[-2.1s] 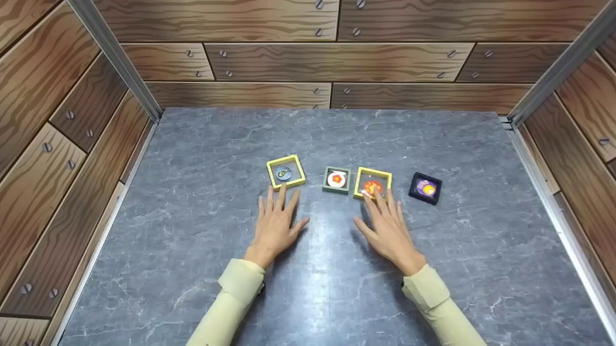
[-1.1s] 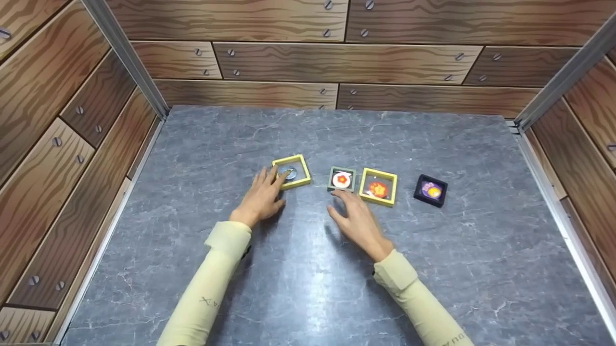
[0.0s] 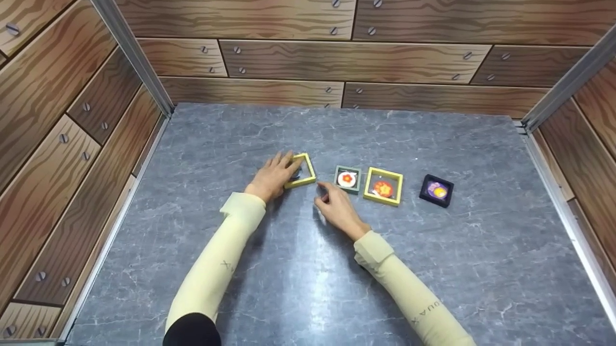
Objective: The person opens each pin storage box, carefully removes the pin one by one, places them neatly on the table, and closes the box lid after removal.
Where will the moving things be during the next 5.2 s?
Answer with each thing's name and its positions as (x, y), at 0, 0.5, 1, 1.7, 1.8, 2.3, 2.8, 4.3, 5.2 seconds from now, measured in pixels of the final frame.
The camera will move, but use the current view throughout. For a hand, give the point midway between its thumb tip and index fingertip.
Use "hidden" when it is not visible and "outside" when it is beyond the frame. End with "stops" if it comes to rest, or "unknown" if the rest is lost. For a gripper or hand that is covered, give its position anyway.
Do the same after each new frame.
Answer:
yellow square pin box: (298, 171) (299, 171) (299, 170) (299, 177) (299, 178) (299, 187) (300, 196) (302, 204) (309, 206)
round blue pin: (296, 174) hidden hidden hidden hidden hidden (297, 197) (298, 208) (306, 211)
left hand: (303, 175) (309, 177) (311, 178) (312, 184) (311, 186) (309, 192) (311, 202) (318, 210) (323, 210)

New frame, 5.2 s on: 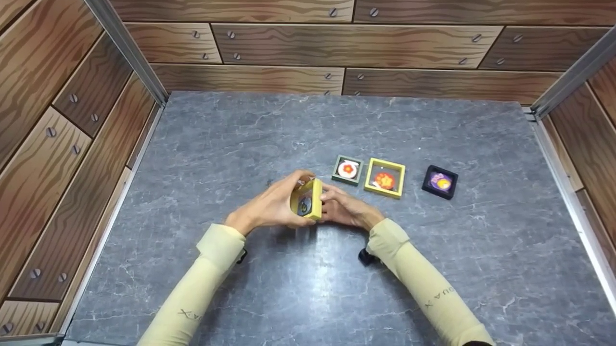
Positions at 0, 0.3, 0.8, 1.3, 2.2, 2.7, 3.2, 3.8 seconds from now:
yellow square pin box: (307, 200) (306, 198) (305, 199) (306, 199) (304, 202) (299, 201) (294, 201) (290, 202)
round blue pin: (304, 206) (304, 204) (304, 204) (303, 205) (302, 207) (295, 206) (287, 208) (283, 208)
left hand: (322, 204) (322, 202) (321, 202) (321, 203) (320, 207) (312, 204) (305, 203) (301, 202)

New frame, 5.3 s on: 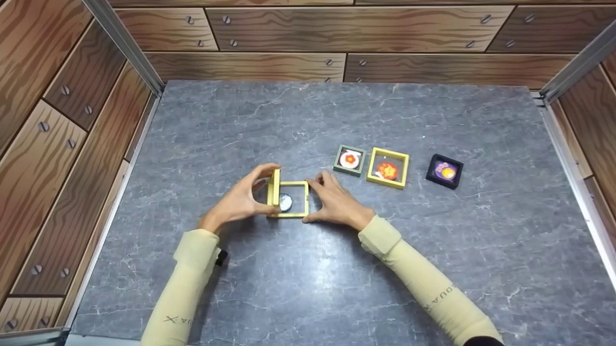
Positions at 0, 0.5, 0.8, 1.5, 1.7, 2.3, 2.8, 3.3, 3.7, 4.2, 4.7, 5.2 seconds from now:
round blue pin: (284, 202) (284, 202) (284, 202) (281, 201) (281, 201) (281, 202) (291, 200) (311, 198) (325, 199) (342, 197) (357, 200) (370, 200)
right hand: (313, 204) (314, 203) (312, 202) (286, 206) (287, 207) (286, 208) (294, 208) (313, 204) (328, 206) (345, 205) (360, 206) (373, 206)

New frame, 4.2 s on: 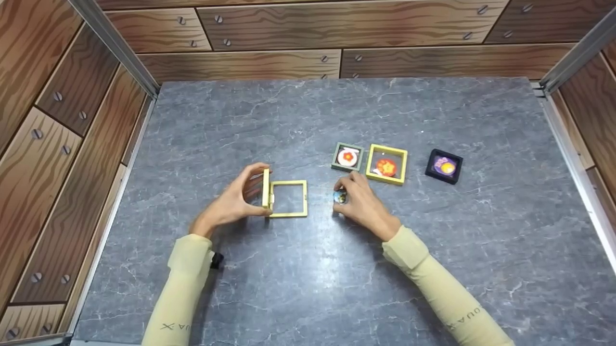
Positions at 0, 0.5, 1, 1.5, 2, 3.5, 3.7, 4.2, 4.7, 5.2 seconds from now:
round blue pin: (341, 196) (356, 198) (369, 198) (372, 200) (373, 200) hidden hidden hidden (374, 200) (374, 200)
right hand: (344, 203) (359, 204) (372, 204) (374, 204) (373, 204) (368, 194) (360, 194) (336, 188) (307, 179) (291, 178)

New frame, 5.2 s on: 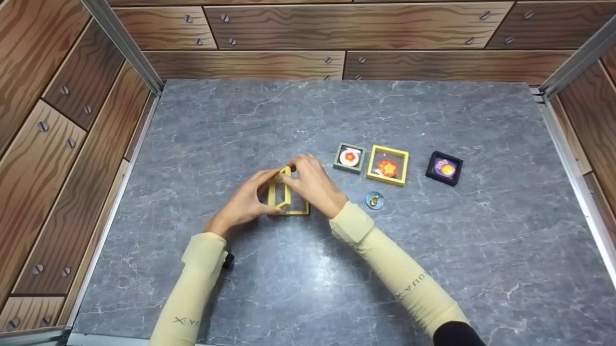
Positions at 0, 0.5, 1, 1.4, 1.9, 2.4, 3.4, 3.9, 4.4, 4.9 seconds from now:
left hand: (294, 195) (297, 196) (300, 198) (303, 199) (303, 200) (304, 201) (320, 182) (329, 175) (337, 167) (353, 164)
right hand: (294, 177) (300, 181) (308, 183) (312, 187) (314, 189) (315, 190) (315, 187) (326, 186) (344, 181) (363, 174)

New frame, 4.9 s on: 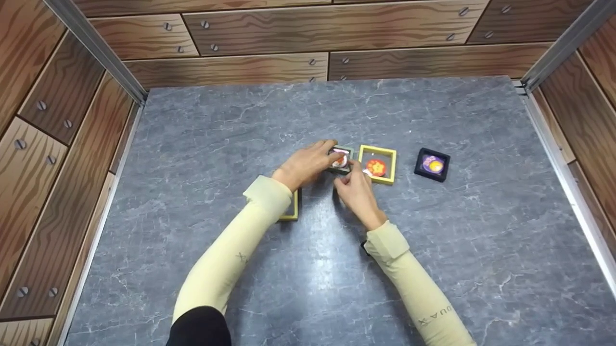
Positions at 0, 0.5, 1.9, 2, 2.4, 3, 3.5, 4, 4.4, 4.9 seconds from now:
green box with red flower pin: (339, 160) (339, 161) (333, 167) (333, 168) (334, 173) (331, 178) (330, 182) (329, 185) (330, 188) (332, 192)
left hand: (341, 165) (347, 164) (342, 167) (342, 167) (343, 170) (336, 182) (339, 188) (342, 191) (344, 194) (347, 195)

